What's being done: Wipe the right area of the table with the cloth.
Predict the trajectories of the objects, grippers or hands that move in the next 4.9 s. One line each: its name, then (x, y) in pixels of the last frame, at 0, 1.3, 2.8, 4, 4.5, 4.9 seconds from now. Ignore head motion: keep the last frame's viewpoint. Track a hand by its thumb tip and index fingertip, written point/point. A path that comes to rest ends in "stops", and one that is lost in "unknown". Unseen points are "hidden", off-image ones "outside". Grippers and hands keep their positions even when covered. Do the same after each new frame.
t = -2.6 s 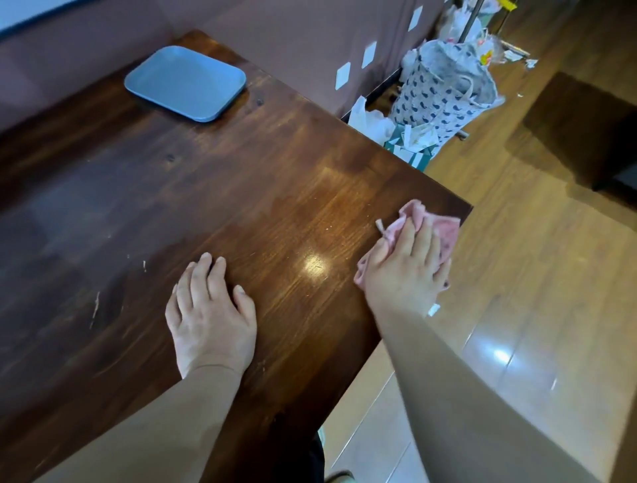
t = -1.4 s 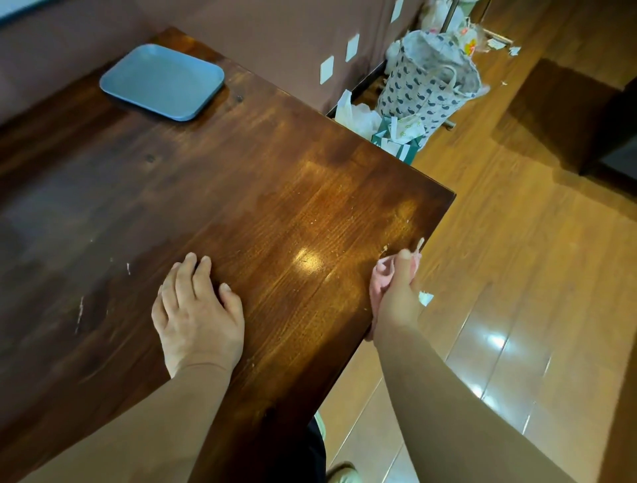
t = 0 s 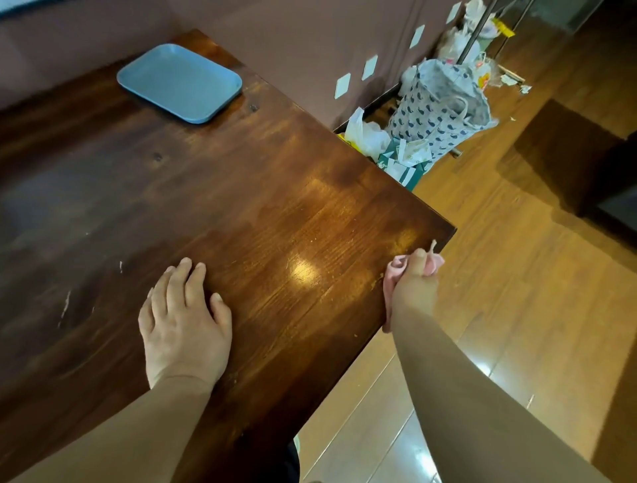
pink cloth: (400, 279) (401, 229) (357, 183) (327, 161) (316, 147) (308, 156)
left hand: (211, 295)/(192, 268) (214, 298)/(195, 272) (217, 300)/(195, 279) (191, 219)/(185, 199) (195, 217)/(187, 201) (197, 218)/(188, 202)
right hand: (423, 255)/(408, 260) (376, 232)/(400, 204) (333, 185)/(346, 155) (305, 167)/(310, 138) (296, 150)/(297, 121) (287, 157)/(287, 132)

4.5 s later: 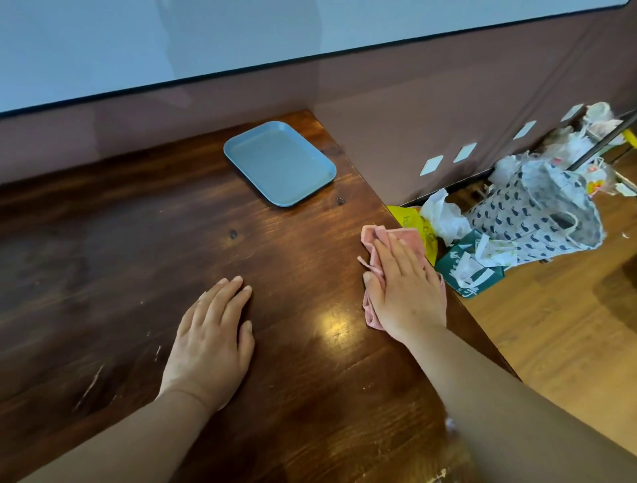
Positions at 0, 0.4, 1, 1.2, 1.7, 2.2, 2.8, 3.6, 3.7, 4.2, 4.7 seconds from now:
pink cloth: (397, 267) (386, 278) (360, 258) (350, 288) (329, 296) (312, 292) (293, 293) (266, 297) (262, 299) (249, 324) (229, 327)
left hand: (247, 320)/(245, 290) (248, 322)/(246, 292) (248, 322)/(247, 290) (247, 322)/(247, 291) (246, 322)/(245, 291) (247, 321)/(247, 291) (245, 321)/(247, 288) (232, 311)/(234, 280) (219, 309)/(219, 275) (127, 310)/(116, 288) (128, 310)/(117, 288)
right hand: (374, 266)/(384, 231) (363, 277)/(370, 242) (339, 254)/(343, 222) (326, 290)/(333, 256) (304, 299)/(310, 265) (290, 291)/(296, 255) (266, 304)/(273, 263) (231, 344)/(238, 268) (230, 317)/(237, 265) (222, 333)/(231, 289) (200, 333)/(208, 288)

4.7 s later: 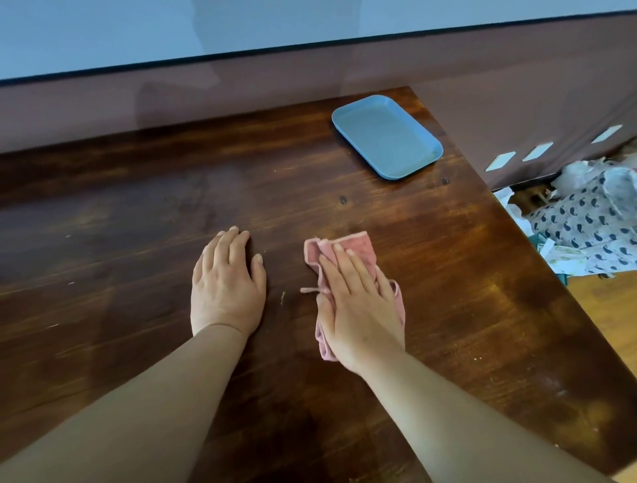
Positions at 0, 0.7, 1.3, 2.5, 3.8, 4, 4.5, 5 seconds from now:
pink cloth: (348, 284) (311, 306) (274, 268) (235, 244) (246, 206) (246, 219) (248, 188) (250, 167)
left hand: (254, 256)/(240, 236) (246, 257)/(240, 234) (219, 266)/(224, 226) (147, 242)/(133, 224) stops
right hand: (325, 284)/(328, 246) (286, 320)/(285, 277) (242, 282)/(240, 240) (213, 259)/(205, 225) (224, 215)/(221, 186) (233, 226)/(222, 198) (229, 197)/(223, 168) (229, 170)/(229, 146)

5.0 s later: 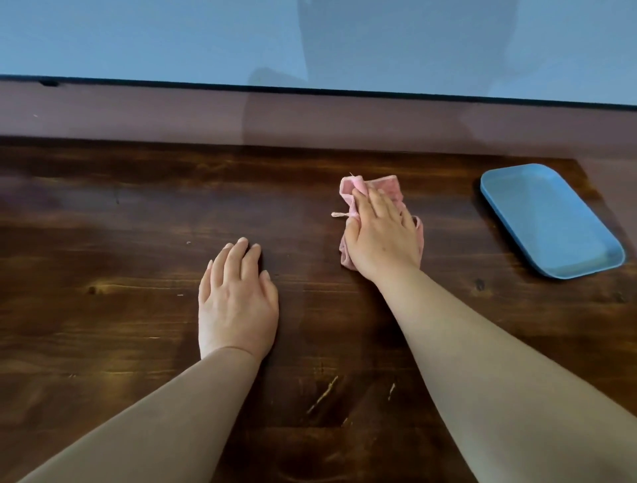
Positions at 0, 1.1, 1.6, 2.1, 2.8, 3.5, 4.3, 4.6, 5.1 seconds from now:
pink cloth: (377, 214) (404, 182) (418, 178) (429, 183) (445, 185) (443, 235) (451, 281) (457, 300) (490, 341)
right hand: (356, 212)/(360, 185) (387, 179)/(393, 158) (400, 172)/(411, 148) (411, 177)/(421, 157) (429, 178)/(431, 161) (427, 232)/(437, 198) (430, 274)/(441, 240) (436, 293)/(448, 256) (468, 334)/(475, 293)

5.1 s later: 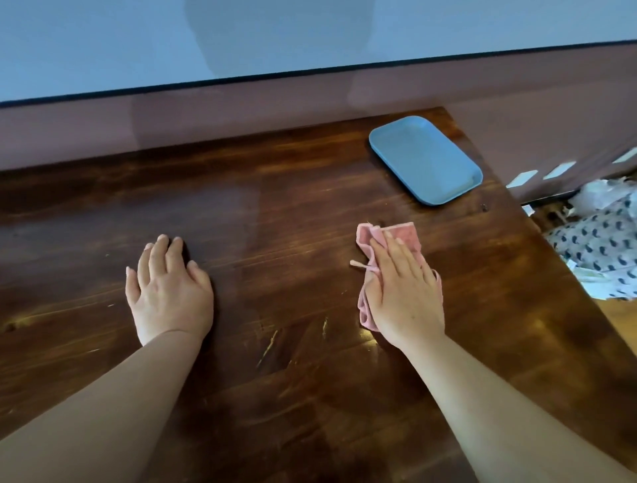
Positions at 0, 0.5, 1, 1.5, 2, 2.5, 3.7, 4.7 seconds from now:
pink cloth: (393, 267) (410, 265) (412, 249) (429, 241) (457, 255) (480, 265) (514, 230) (516, 232)
left hand: (188, 262)/(171, 240) (187, 262)/(169, 240) (351, 247)/(341, 214) (359, 253)/(345, 228) (359, 254)/(347, 230) (358, 254)/(345, 230) (358, 254)/(346, 228) (355, 259)/(345, 234)
right hand: (374, 266)/(377, 233) (390, 258)/(399, 226) (393, 242)/(404, 212) (406, 234)/(417, 206) (439, 250)/(447, 221) (460, 261)/(465, 233) (509, 220)/(530, 205) (502, 197)/(504, 219)

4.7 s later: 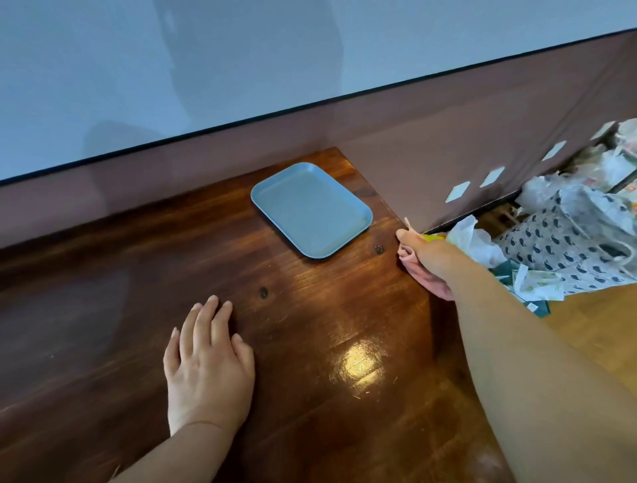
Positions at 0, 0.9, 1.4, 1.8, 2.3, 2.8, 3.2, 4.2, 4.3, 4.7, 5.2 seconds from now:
pink cloth: (421, 269) (452, 302) (469, 325) (475, 333) (500, 373) (525, 391) (536, 399) (535, 416) (552, 441) (552, 443) (585, 481)
left hand: (234, 341)/(224, 311) (235, 338)/(224, 307) (234, 338)/(224, 307) (234, 338)/(222, 308) (234, 337)/(223, 307) (234, 336)/(223, 305) (234, 337)/(223, 306) (236, 335)/(222, 305) (235, 334)/(222, 304) (220, 319)/(214, 295) (421, 390)/(414, 340)
right hand: (400, 233)/(407, 257) (432, 251)/(440, 291) (451, 279)/(461, 312) (475, 307)/(488, 317) (492, 326)/(497, 347) (498, 322)/(496, 362) (507, 328)/(507, 375) (540, 384)/(547, 399) (544, 374)/(551, 425) (555, 397)/(549, 421) (581, 408)/(579, 464)

